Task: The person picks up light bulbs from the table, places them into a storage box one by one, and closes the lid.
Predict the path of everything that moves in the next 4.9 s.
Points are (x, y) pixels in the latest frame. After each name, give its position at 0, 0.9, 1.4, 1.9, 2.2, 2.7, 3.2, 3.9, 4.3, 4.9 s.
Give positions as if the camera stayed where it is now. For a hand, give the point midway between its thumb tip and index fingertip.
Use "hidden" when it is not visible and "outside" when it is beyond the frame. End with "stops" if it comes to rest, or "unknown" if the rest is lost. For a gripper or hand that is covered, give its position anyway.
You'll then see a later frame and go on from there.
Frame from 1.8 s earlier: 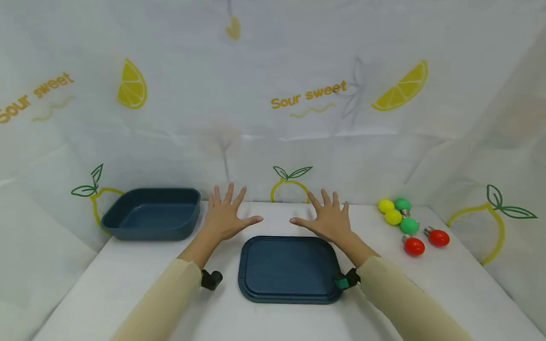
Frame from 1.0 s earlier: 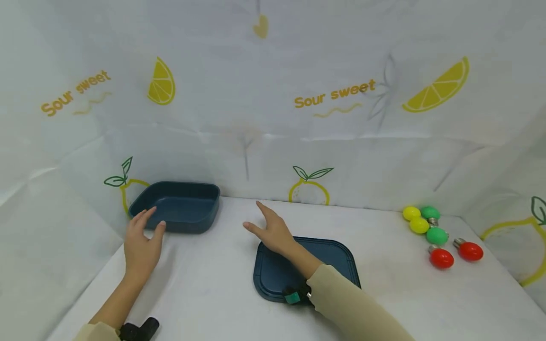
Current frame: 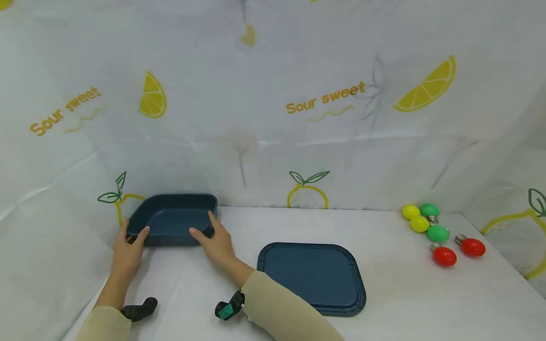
dark blue storage box: (173, 218) (207, 218) (236, 216) (261, 215) (280, 215) (306, 214) stops
left hand: (139, 224) (178, 223) (209, 219) (237, 217) (258, 217) (284, 218) (277, 212) stops
right hand: (207, 221) (244, 217) (273, 217) (301, 216) (321, 216) (349, 216) (350, 217) (372, 223) (413, 235) (439, 242)

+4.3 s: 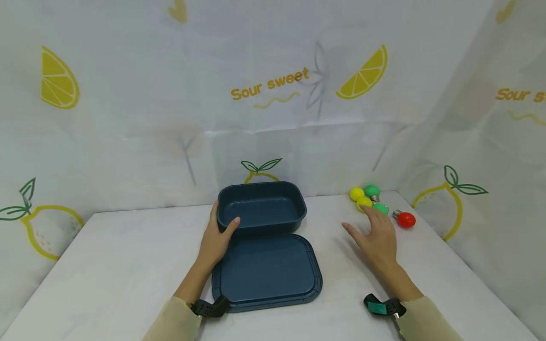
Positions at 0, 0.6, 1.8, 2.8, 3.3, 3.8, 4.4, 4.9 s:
red light bulb: (385, 231) (385, 231) (377, 228) (361, 217) (325, 205) (298, 186) (293, 188) (291, 197)
right hand: (360, 217) (381, 221) (380, 222) (365, 210) (327, 197) (305, 175) (300, 179) (298, 189)

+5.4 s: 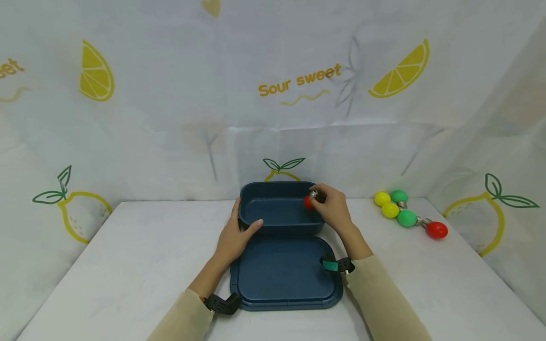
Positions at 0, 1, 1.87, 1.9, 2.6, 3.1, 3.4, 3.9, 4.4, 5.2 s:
red light bulb: (311, 201) (307, 208) (288, 216) stops
yellow light bulb: (390, 209) (390, 209) (390, 209) (390, 209) (390, 209) (390, 209) (390, 209) (387, 210) (367, 211) (362, 213)
right hand: (317, 194) (313, 202) (324, 192) (325, 192) (373, 192) (391, 199) (395, 205) (390, 209) (371, 210) (367, 211)

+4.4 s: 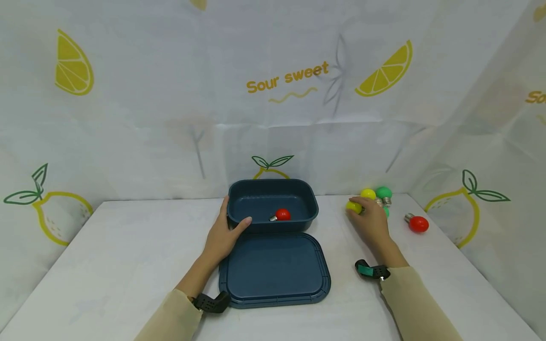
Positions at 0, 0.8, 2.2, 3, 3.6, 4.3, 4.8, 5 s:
yellow light bulb: (354, 207) (349, 209) (303, 175) (290, 185) (283, 195) (281, 203) stops
right hand: (357, 207) (353, 208) (305, 174) (293, 182) (287, 194) (285, 202) stops

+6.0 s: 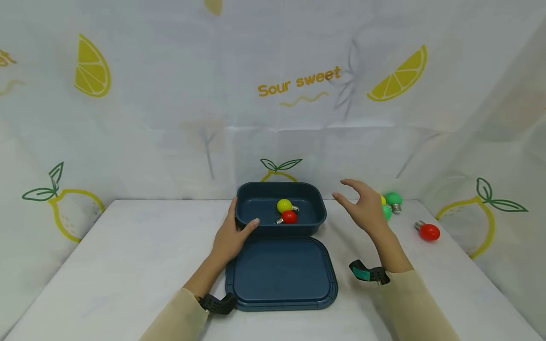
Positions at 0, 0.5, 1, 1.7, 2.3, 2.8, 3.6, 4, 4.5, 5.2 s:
green light bulb: (386, 212) (386, 212) (386, 212) (378, 214) (377, 215) (378, 214) (363, 209) (350, 196) (324, 185) (306, 187)
right hand: (345, 188) (365, 195) (375, 203) (379, 211) (378, 213) (379, 209) (370, 200) (358, 191) (331, 177) (316, 180)

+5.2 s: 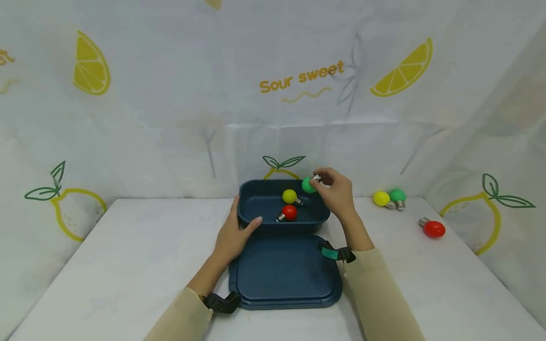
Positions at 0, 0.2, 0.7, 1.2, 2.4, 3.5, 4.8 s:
green light bulb: (310, 185) (310, 191) (312, 199) (311, 201) (310, 214) stops
right hand: (319, 178) (318, 184) (317, 192) (317, 196) (341, 185) (386, 192) (383, 202)

